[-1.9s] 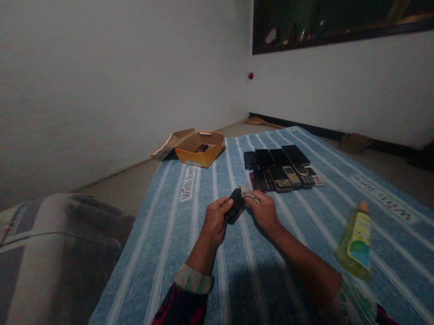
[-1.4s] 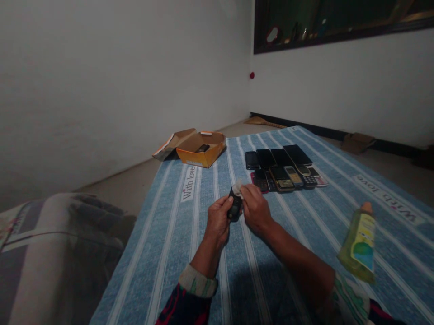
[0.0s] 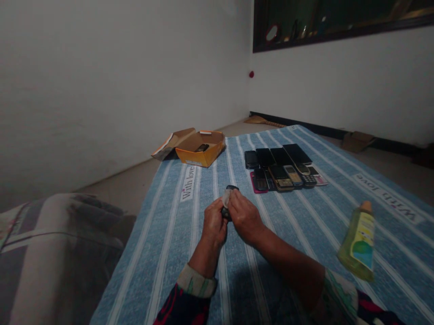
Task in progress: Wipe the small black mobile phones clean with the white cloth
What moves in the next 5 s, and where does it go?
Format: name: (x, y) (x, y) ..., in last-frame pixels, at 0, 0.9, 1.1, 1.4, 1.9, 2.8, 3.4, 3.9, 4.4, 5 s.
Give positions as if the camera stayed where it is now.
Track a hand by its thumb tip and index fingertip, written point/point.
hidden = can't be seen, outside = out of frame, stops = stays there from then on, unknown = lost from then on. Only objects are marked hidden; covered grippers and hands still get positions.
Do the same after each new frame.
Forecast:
small black mobile phone: (229, 202) (228, 205) (228, 205) (231, 205) (229, 209) (232, 208) (231, 211) stops
small white cloth: (227, 198) (227, 199) (228, 203) (230, 199) (228, 199) (237, 194) (230, 198) (235, 195) (229, 202) (230, 201)
right hand: (231, 207)/(225, 198) (233, 208)/(222, 207) (231, 208)/(225, 211) (230, 205)/(228, 209) (229, 204)/(227, 207) (234, 201)/(232, 204) (233, 203)/(226, 202) (236, 203)/(230, 200) (231, 209)/(225, 205) (231, 208)/(225, 205)

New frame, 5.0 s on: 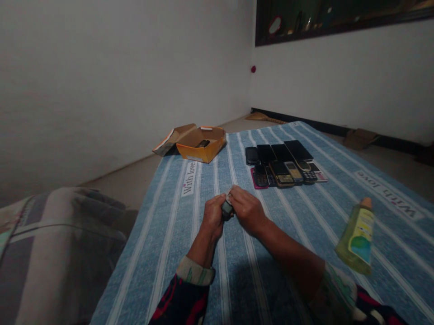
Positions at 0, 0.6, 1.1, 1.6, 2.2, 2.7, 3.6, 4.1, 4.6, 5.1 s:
small black mobile phone: (228, 206) (227, 207) (235, 200) (232, 203) (227, 202) (227, 203) (233, 201) (230, 201) (233, 202) (236, 199)
small white cloth: (229, 196) (227, 199) (243, 195) (231, 193) (227, 195) (227, 197) (238, 194) (232, 196) (235, 190) (243, 192)
left hand: (229, 195)/(228, 200) (229, 195)/(228, 201) (230, 196)/(234, 199) (226, 199)/(230, 195) (230, 208)/(226, 190) (230, 207)/(228, 190) (235, 207)/(232, 194) (234, 207)/(231, 192) (234, 209)/(232, 194) (236, 207)/(233, 195)
right hand: (230, 203)/(225, 200) (229, 208)/(222, 203) (252, 199)/(237, 196) (235, 198)/(225, 199) (229, 201)/(224, 203) (229, 202)/(225, 204) (243, 199)/(232, 199) (234, 202)/(231, 205) (237, 196)/(233, 200) (250, 197)/(238, 197)

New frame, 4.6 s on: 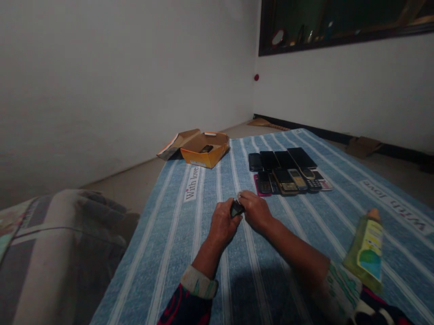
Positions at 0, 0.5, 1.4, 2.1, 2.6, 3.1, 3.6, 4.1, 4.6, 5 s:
small black mobile phone: (237, 208) (239, 204) (238, 208) (235, 208) (235, 208) (233, 208) (235, 206) (241, 198) stops
left hand: (238, 215)/(236, 199) (240, 214)/(237, 201) (241, 213)/(243, 211) (240, 212)/(243, 209) (240, 211)/(243, 208) (239, 211)/(242, 206) (238, 209)/(241, 206) (240, 203)/(240, 203) (242, 201)/(242, 199) (242, 200)/(240, 205)
right hand: (241, 202)/(237, 206) (255, 203)/(242, 203) (246, 203)/(237, 200) (239, 210)/(231, 205) (237, 212)/(230, 206) (239, 208)/(231, 204) (247, 201)/(236, 199) (252, 199)/(241, 194) (250, 200)/(238, 197) (251, 201)/(245, 206)

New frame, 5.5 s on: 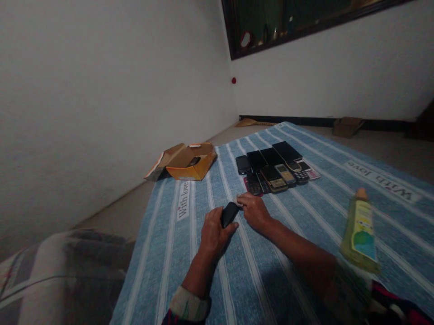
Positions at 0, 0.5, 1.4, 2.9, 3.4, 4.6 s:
small black mobile phone: (229, 214) (229, 211) (224, 223) (230, 215) (228, 219) (228, 219)
small white cloth: (239, 200) (216, 214) (224, 211) hidden hidden (232, 209)
left hand: (234, 222)/(227, 210) (223, 224)/(213, 205) (231, 228)/(212, 205) (231, 225)/(219, 210) (230, 233)/(226, 212) (228, 236)/(235, 208)
right hand: (243, 203)/(233, 206) (218, 228)/(213, 224) (224, 218)/(222, 218) (238, 217)/(234, 215) (234, 210)/(234, 210) (235, 219)/(231, 218)

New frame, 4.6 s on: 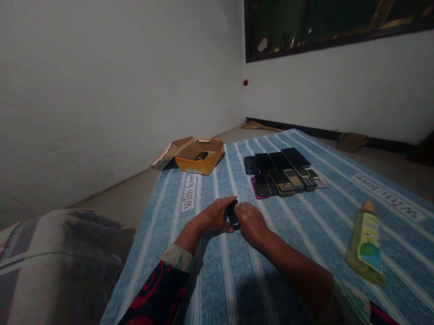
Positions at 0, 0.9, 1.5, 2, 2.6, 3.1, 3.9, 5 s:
small white cloth: (237, 206) (240, 215) (235, 214) (238, 204) hidden hidden hidden hidden
left hand: (232, 232)/(240, 205) (237, 228)/(232, 209) (233, 224)/(230, 214) (232, 223)/(228, 214) (233, 222)/(227, 215) (236, 221)/(229, 215) (236, 221)/(229, 214) (234, 224)/(228, 217)
right hand: (240, 216)/(235, 214) (241, 225)/(235, 220) (238, 224)/(233, 224) (242, 215)/(234, 212) (240, 212)/(237, 216) (244, 211)/(239, 217) (242, 211)/(238, 217) (242, 216)/(237, 217)

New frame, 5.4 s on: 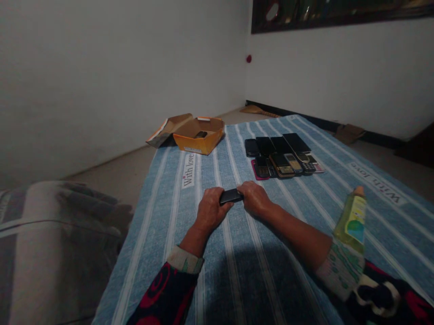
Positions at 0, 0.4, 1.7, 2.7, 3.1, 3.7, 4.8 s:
small black mobile phone: (231, 196) (229, 196) (222, 199) (220, 198) (220, 197) (221, 200) (227, 197)
small white cloth: hidden hidden (227, 194) (223, 191) (223, 191) (224, 193) (236, 186)
right hand: (244, 194)/(237, 194) (240, 194)/(235, 193) (236, 203)/(223, 204) (224, 197)/(223, 202) (224, 197)/(224, 202) (227, 199)/(222, 203) (240, 193)/(229, 191)

